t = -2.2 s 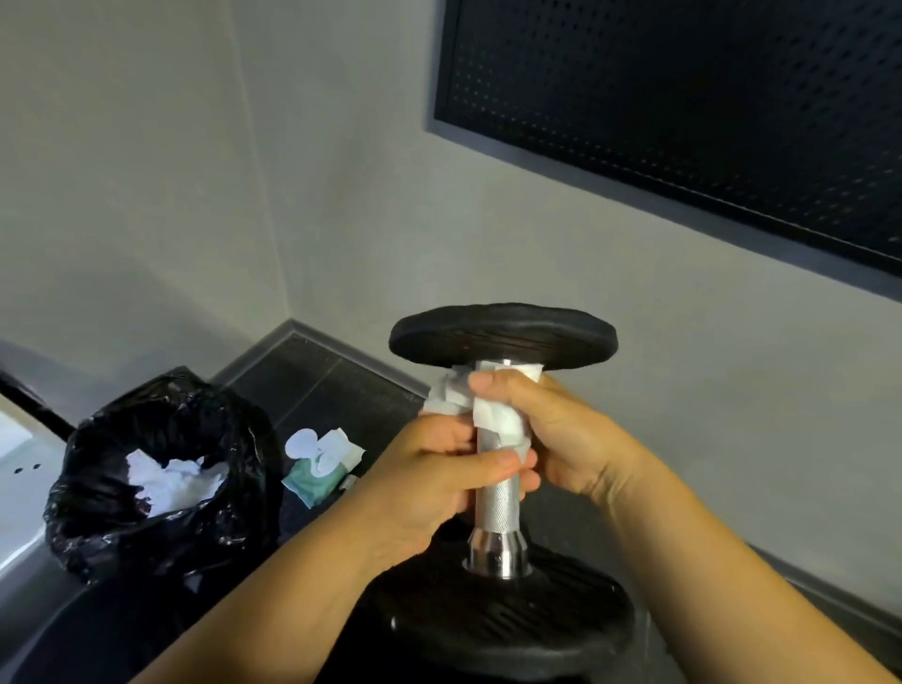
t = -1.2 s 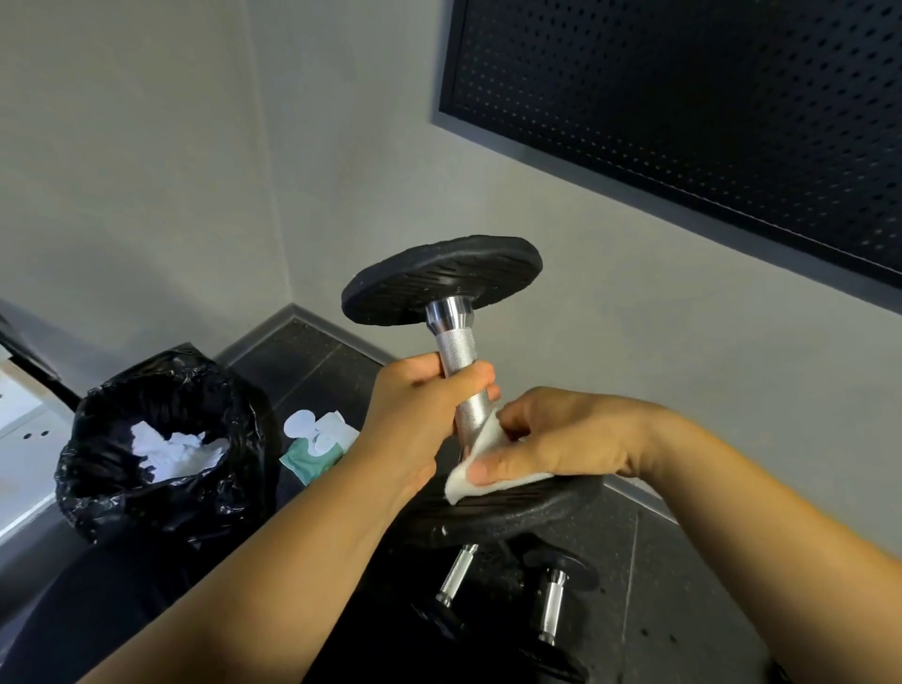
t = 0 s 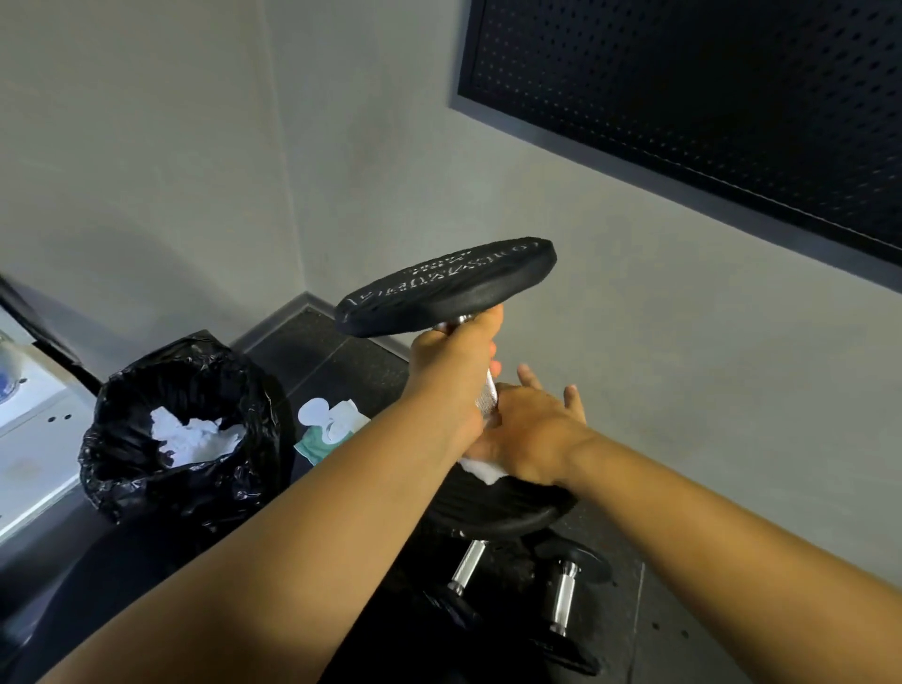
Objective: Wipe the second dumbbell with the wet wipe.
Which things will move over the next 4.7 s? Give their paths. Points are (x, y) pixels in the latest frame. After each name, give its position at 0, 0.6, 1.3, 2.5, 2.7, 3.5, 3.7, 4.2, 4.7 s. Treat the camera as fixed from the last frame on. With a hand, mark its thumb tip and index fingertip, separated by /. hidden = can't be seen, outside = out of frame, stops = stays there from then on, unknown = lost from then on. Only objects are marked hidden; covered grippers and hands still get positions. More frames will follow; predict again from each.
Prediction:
black dumbbell with chrome handle: (472, 384) (448, 390) (450, 404) (486, 429) (480, 421) (483, 410) (478, 423) (489, 424) (481, 439)
white wet wipe: (483, 463) (493, 453) (446, 345) (490, 357) (584, 367) (567, 299) (578, 353) (500, 356) (480, 508)
left hand: (502, 298)/(491, 325) (446, 297)/(467, 331) (446, 302)/(505, 330) (494, 330)/(544, 359) (492, 326)/(535, 363) (497, 331)/(519, 390) (477, 338)/(518, 402) (484, 325)/(546, 388) (470, 332)/(528, 414)
right hand: (460, 455)/(463, 417) (450, 467)/(448, 472) (435, 349)/(433, 328) (498, 375)/(471, 353) (605, 350)/(573, 363) (532, 280)/(561, 263) (599, 346)/(600, 328) (498, 385)/(484, 362) (478, 498)/(443, 485)

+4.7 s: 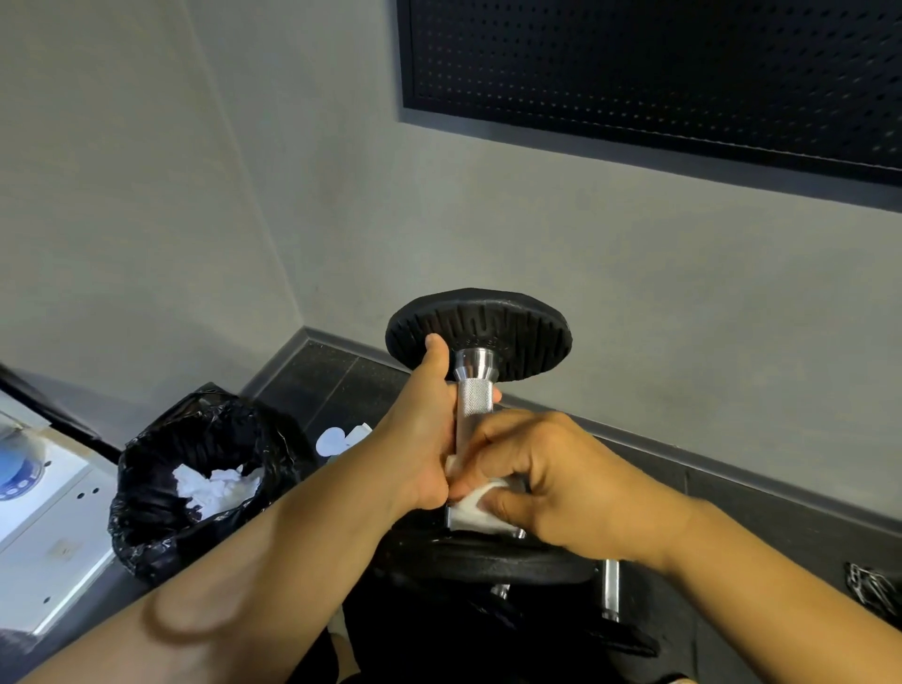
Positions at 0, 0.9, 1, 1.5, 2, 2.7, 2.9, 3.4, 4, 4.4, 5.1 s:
black dumbbell with chrome handle: (475, 437) (453, 421) (448, 419) (443, 417) (438, 423) (450, 401) (448, 404) (453, 404) (446, 415) (447, 421) (456, 413)
white wet wipe: (481, 506) (465, 406) (461, 481) (457, 417) (483, 341) (454, 345) (453, 460) (462, 467) (464, 479) (514, 341) (450, 343)
left hand: (445, 335)/(517, 404) (416, 323)/(499, 376) (408, 322)/(487, 385) (398, 325)/(483, 376) (405, 338)/(481, 385) (444, 325)/(483, 355) (434, 328)/(488, 364) (434, 329)/(483, 357) (428, 334)/(486, 371) (429, 338)/(492, 382) (439, 320)/(486, 355)
right hand: (478, 496)/(439, 490) (469, 418)/(451, 409) (470, 480)/(449, 476) (461, 420)/(455, 416) (491, 346)/(487, 341) (475, 357)/(452, 343) (464, 470)/(431, 459) (475, 475)/(449, 470) (476, 483)/(464, 477) (517, 346)/(518, 340) (475, 358)/(463, 347)

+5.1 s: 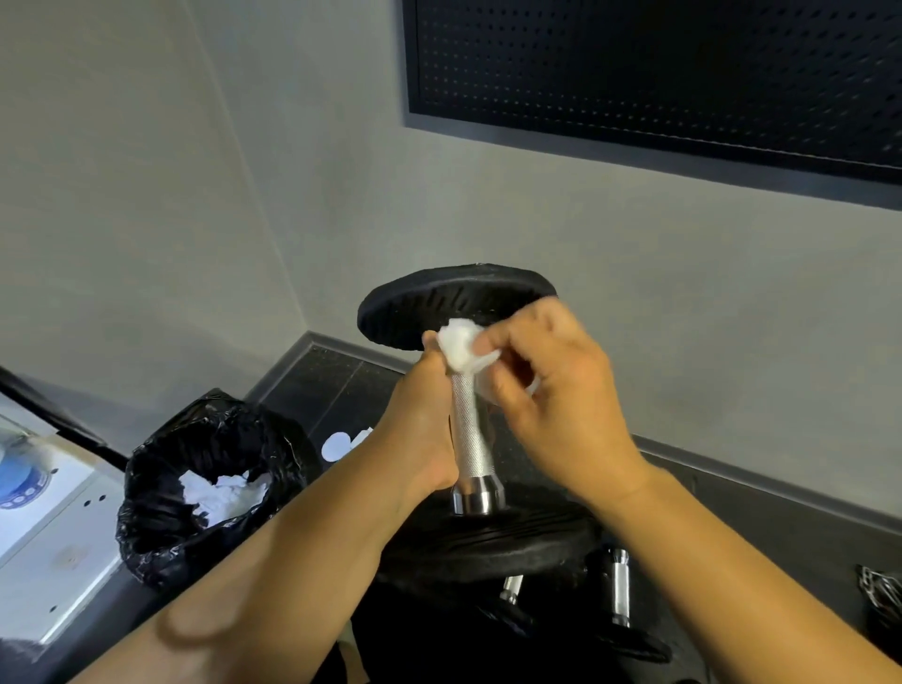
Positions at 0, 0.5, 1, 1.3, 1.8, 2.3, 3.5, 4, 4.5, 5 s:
black dumbbell with chrome handle: (469, 417) (471, 400) (470, 396) (482, 413) (505, 435) (487, 385) (508, 427) (458, 370) (467, 400) (487, 413)
white wet wipe: (465, 347) (497, 386) (512, 495) (525, 498) (534, 451) (590, 405) (548, 419) (606, 380) (544, 465) (536, 417)
left hand: (452, 324)/(499, 359) (442, 313)/(497, 342) (494, 315)/(484, 339) (513, 321)/(500, 357) (547, 342)/(512, 378) (496, 285)/(473, 312) (540, 321)/(495, 365) (449, 279)/(452, 315) (471, 292)/(454, 350) (516, 313)/(483, 360)
right hand: (490, 362)/(478, 352) (491, 383)/(492, 384) (513, 483)/(503, 479) (517, 475)/(539, 486) (534, 443)/(541, 450) (589, 391)/(601, 411) (546, 427)/(553, 441) (605, 357)/(618, 381) (518, 456)/(548, 456) (518, 410)/(541, 414)

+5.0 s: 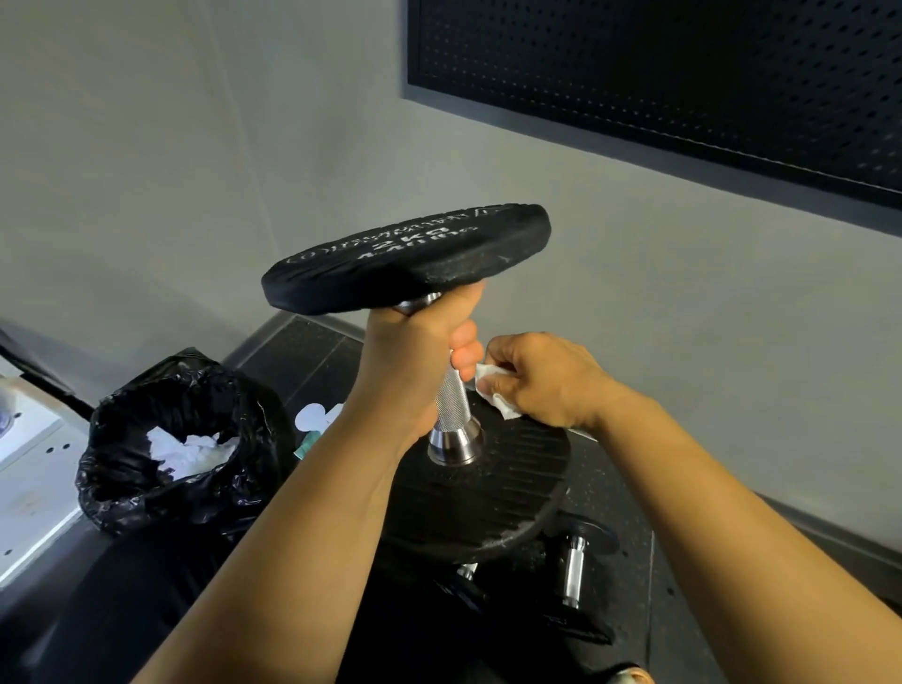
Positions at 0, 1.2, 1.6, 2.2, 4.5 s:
black dumbbell with chrome handle: (441, 374) (397, 360) (397, 369) (376, 374) (395, 346)
white wet wipe: (496, 389) (484, 413) (507, 362) (525, 350) (500, 422)
left hand: (480, 279)/(440, 320) (413, 256)/(380, 305) (400, 263)/(377, 317) (351, 278)/(353, 329) (345, 295)/(381, 318)
right hand: (479, 381)/(501, 386) (457, 416)/(480, 414) (492, 359)/(511, 366) (509, 331)/(508, 376) (504, 440)/(487, 447)

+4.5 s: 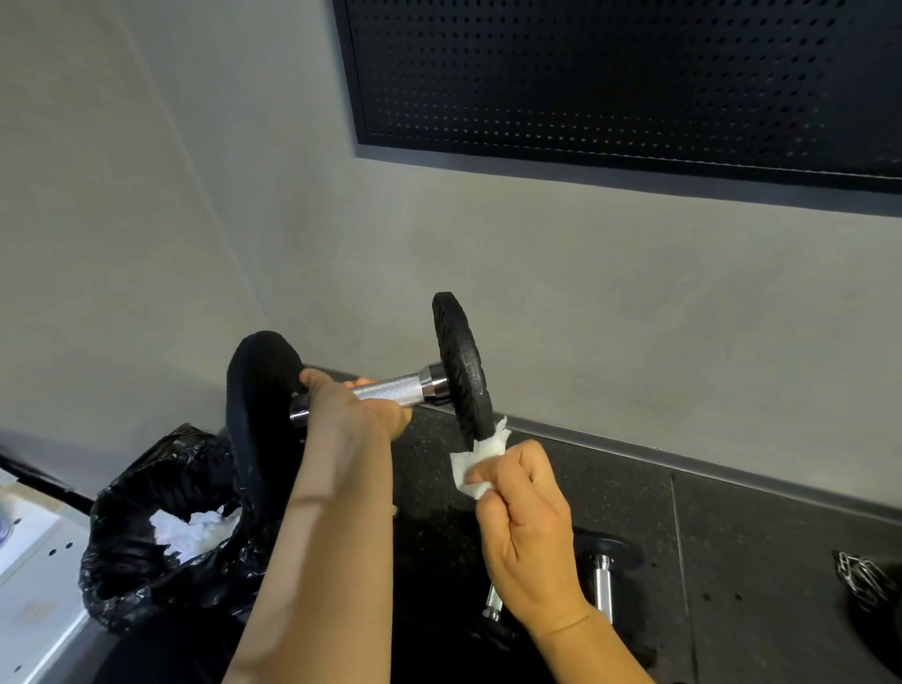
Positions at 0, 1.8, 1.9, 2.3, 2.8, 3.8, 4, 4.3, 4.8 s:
black dumbbell with chrome handle: (372, 398) hidden (385, 426) (396, 400) (364, 398) (394, 426) (392, 423) (409, 433) (435, 461)
white wet wipe: (479, 460) (504, 367) (515, 333) (536, 396) (502, 447) (524, 394) (528, 386) (532, 375) (461, 357)
right hand: (485, 477)/(471, 487) (490, 365)/(487, 390) (500, 325)/(496, 350) (528, 387)/(530, 414) (496, 429)/(493, 466) (504, 382)/(505, 401) (498, 432)/(493, 447) (534, 354)/(531, 364) (452, 357)/(457, 352)

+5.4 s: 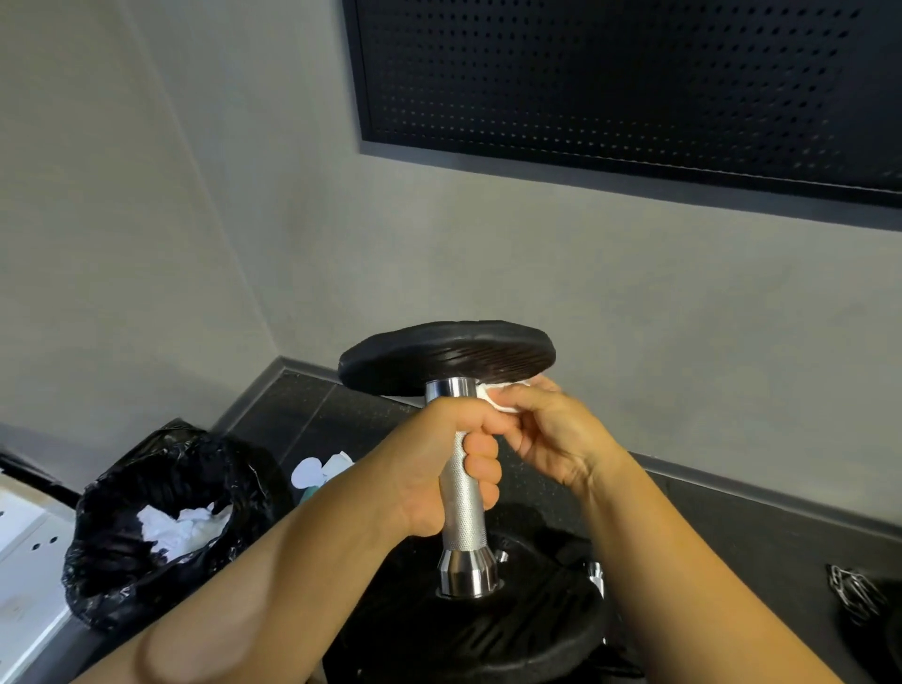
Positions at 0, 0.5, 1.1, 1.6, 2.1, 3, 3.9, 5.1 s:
black dumbbell with chrome handle: (461, 487) (468, 479) (477, 503) (485, 484) (482, 491) (472, 494) (437, 492) (405, 492)
white wet wipe: (500, 396) (535, 378) (532, 413) (558, 376) (528, 385) (524, 403) (478, 363) (438, 392)
left hand: (518, 436)/(498, 427) (507, 429)/(502, 430) (513, 466)/(510, 462) (529, 439)/(520, 442) (525, 467)/(512, 447) (517, 461)/(512, 450) (460, 447)/(464, 459) (444, 456)/(440, 454)
right hand: (481, 391)/(480, 372) (511, 379)/(527, 342) (510, 414)/(504, 397) (530, 379)/(542, 344) (509, 394)/(508, 363) (514, 415)/(516, 388) (478, 369)/(465, 369) (437, 394)/(433, 398)

